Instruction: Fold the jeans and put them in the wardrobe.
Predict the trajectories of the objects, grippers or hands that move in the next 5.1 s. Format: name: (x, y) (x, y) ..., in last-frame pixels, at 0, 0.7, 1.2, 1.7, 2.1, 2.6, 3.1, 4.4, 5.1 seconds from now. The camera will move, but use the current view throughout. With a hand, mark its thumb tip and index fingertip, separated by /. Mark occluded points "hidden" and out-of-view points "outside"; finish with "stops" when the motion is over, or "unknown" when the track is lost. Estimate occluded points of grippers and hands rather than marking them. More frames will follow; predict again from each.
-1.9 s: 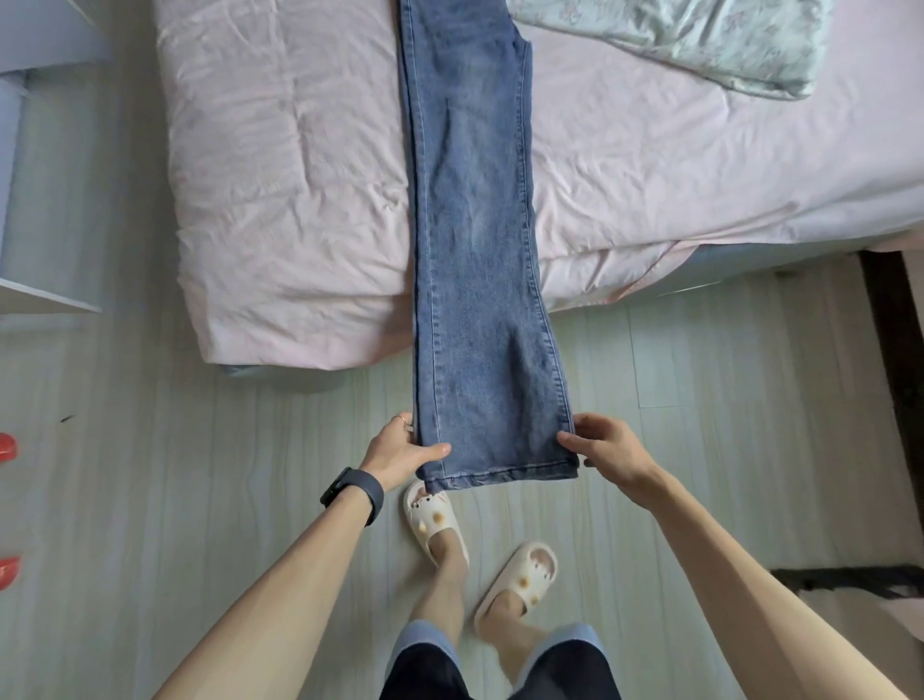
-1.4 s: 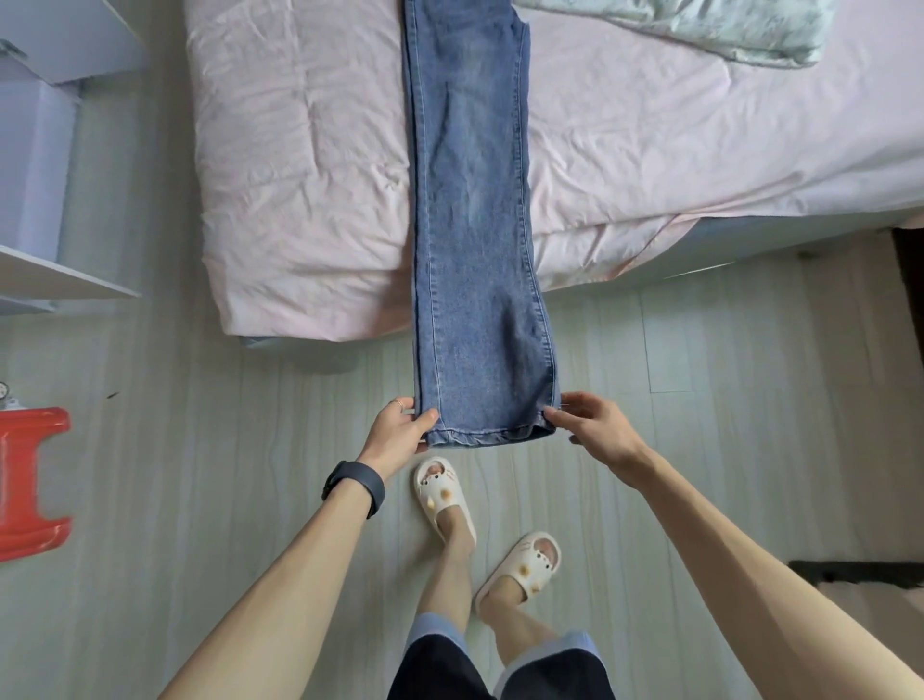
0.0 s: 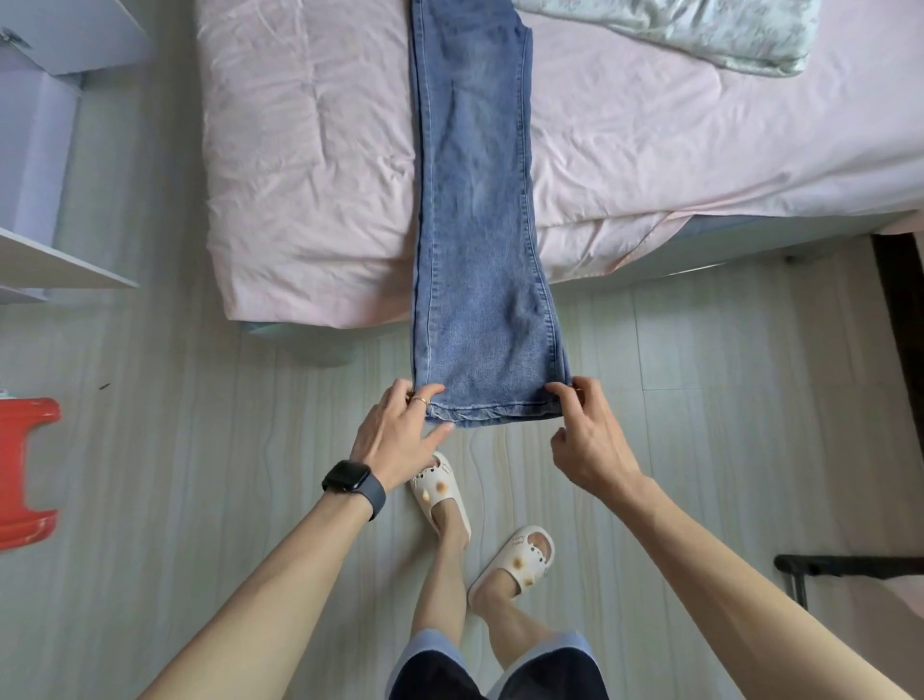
blue jeans: (475, 173) (480, 162) (483, 110) (460, 32) (464, 33) (464, 65) stops
left hand: (447, 424)/(440, 389) (383, 409)/(396, 406) (349, 317)/(367, 311) outside outside outside outside (464, 157)/(458, 127) (445, 184)/(459, 177)
right hand: (569, 433)/(554, 388) (605, 412)/(597, 402) (613, 278)/(598, 258) outside outside outside outside (486, 135)/(493, 101) (502, 174)/(491, 159)

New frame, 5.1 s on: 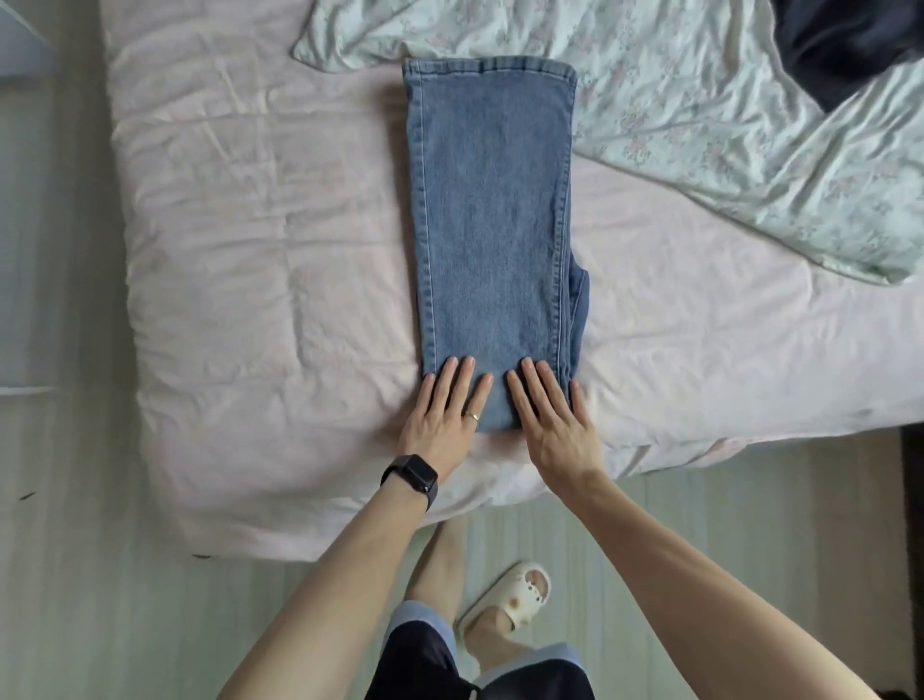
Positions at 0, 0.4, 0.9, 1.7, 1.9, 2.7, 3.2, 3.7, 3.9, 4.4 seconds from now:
blue jeans: (494, 248) (501, 372) (505, 351) (495, 302) (499, 302) (505, 301) (501, 299) (503, 298) (500, 302) (484, 305)
left hand: (462, 416)/(479, 387) (455, 544)/(492, 479) (425, 343)/(468, 299) (415, 242)/(455, 218) (434, 218)/(471, 196) (484, 273)/(485, 227) (482, 277)/(455, 224) (492, 287)/(447, 231) (491, 293)/(450, 239) (468, 298)/(419, 248)
right hand: (539, 417)/(522, 376) (573, 545)/(530, 482) (587, 351)/(548, 298) (561, 259)/(547, 215) (564, 264)/(555, 219) (515, 263)/(520, 221) (514, 266)/(553, 225) (513, 283)/(563, 255) (515, 285)/(564, 258) (508, 283)/(544, 243)

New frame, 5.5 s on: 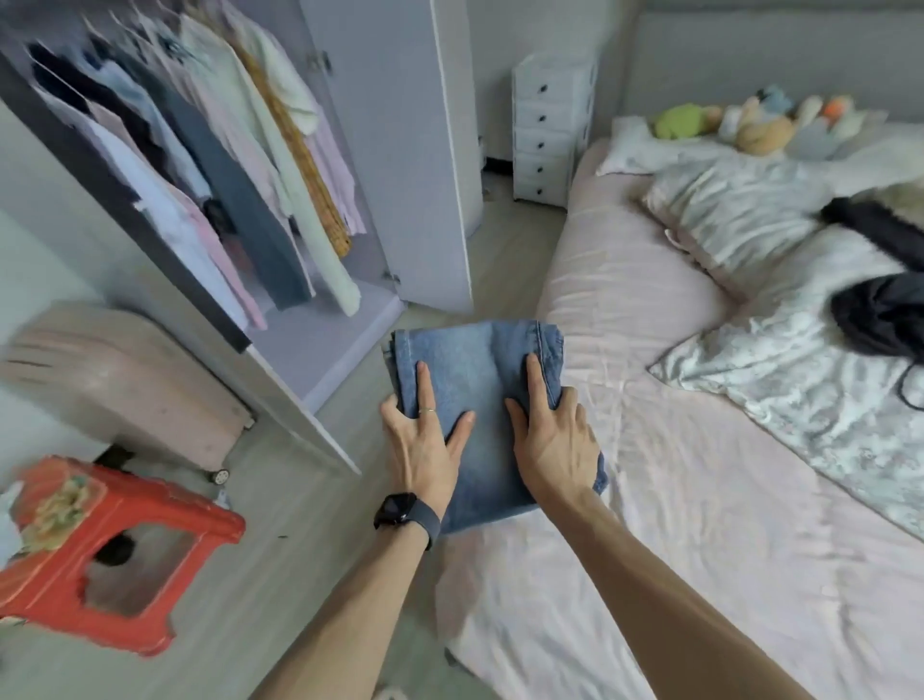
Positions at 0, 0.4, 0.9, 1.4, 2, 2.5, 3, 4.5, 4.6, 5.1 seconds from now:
blue jeans: (488, 421) (153, 70) outside outside outside outside outside stops
left hand: (473, 417)/(417, 368) (163, 90)/(43, 11) outside outside outside outside outside outside outside outside
right hand: (512, 403)/(537, 360) (227, 66)/outside outside outside outside outside outside outside outside outside

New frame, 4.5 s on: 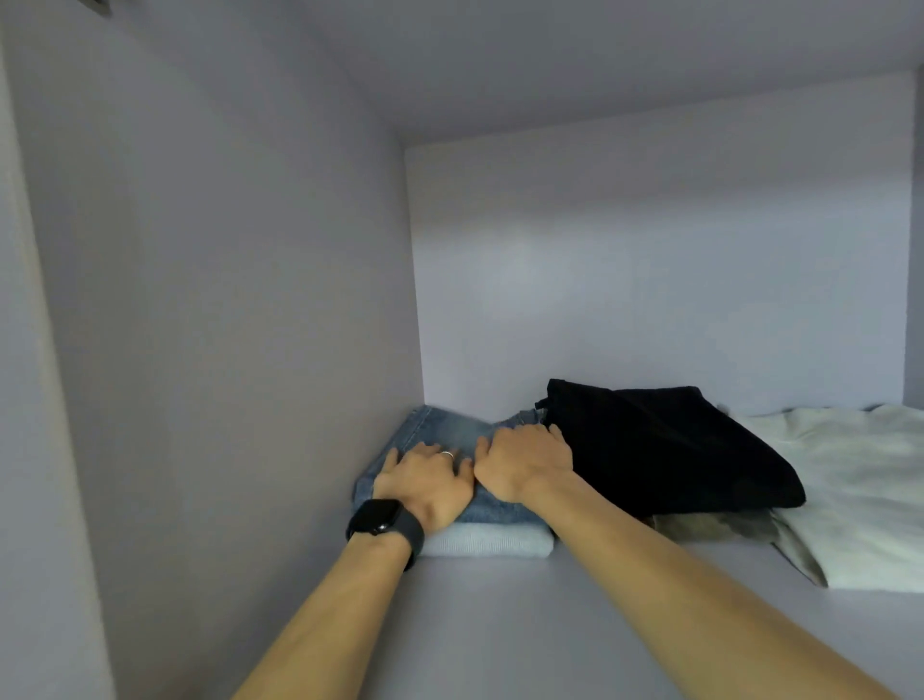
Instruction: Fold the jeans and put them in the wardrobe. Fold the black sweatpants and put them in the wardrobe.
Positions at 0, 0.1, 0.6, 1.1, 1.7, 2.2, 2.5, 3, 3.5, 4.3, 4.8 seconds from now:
blue jeans: (459, 465) (459, 466) (465, 462) (514, 540) hidden hidden hidden hidden hidden hidden hidden
left hand: (462, 455)/(460, 467) (459, 467)/(456, 460) (458, 470)/(453, 457) outside unknown
right hand: (484, 442)/(501, 452) (480, 463)/(492, 464) (481, 470)/(494, 451) outside unknown

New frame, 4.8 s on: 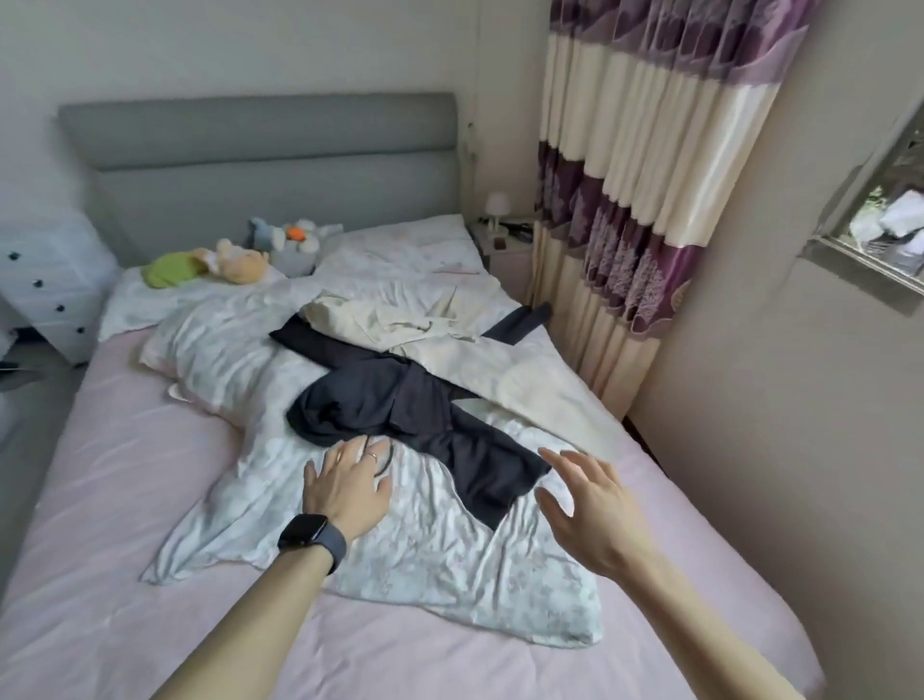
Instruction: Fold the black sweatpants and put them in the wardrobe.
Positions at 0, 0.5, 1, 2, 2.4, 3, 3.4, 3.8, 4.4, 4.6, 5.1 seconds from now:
black sweatpants: (411, 421) (411, 421) (422, 433) (431, 445) (478, 536) outside outside outside outside outside hidden
left hand: (387, 473)/(382, 439) (356, 468)/(347, 434) (330, 437)/(337, 434) (398, 472)/(409, 463) (435, 454)/(445, 437) outside/(601, 651) outside outside outside outside outside
right hand: (539, 486)/(542, 444) (415, 499)/(410, 469) (400, 512)/(396, 487) (396, 502)/(435, 460) (480, 477)/(490, 482) outside/(667, 659) outside outside outside outside outside

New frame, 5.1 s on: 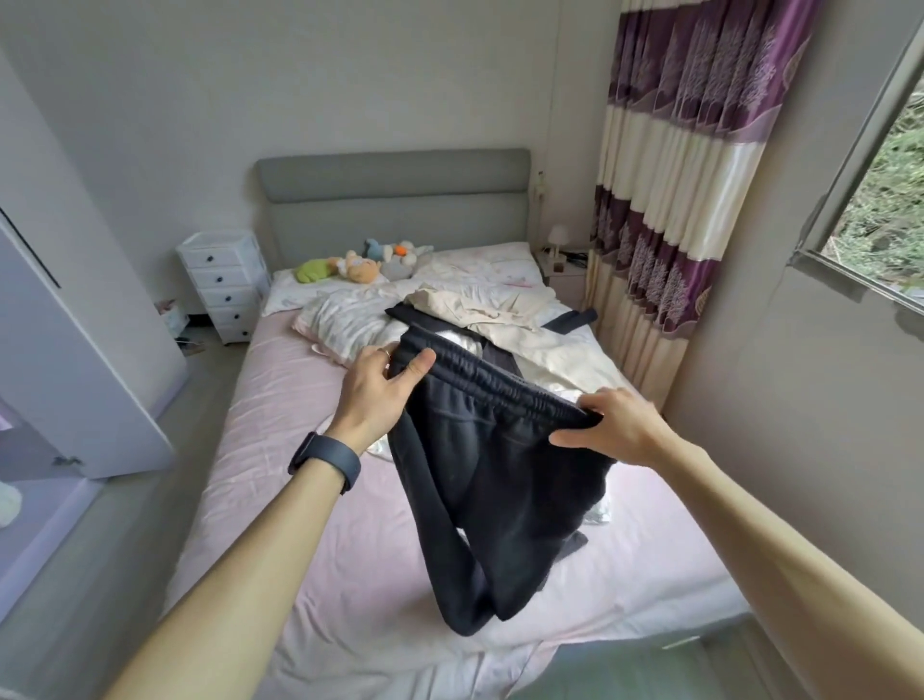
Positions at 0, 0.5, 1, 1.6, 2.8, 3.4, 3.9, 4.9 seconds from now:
black sweatpants: (494, 469) (516, 544) outside (533, 659) (429, 437) (438, 459) (437, 463) (401, 486)
left hand: (431, 349)/(421, 360) (348, 331)/(348, 343) (300, 331)/(304, 378) (350, 383)/(343, 388) (390, 403)/(379, 396) (496, 453)/(479, 453) (491, 463)/(486, 466) (368, 492)/(364, 494)
right hand: (552, 434)/(592, 433) (624, 343)/(659, 334) (851, 335)/(870, 291) (589, 379)/(606, 368) (459, 392)/(469, 380) (480, 413)/(487, 408) (482, 405)/(476, 402) (383, 436)/(377, 428)

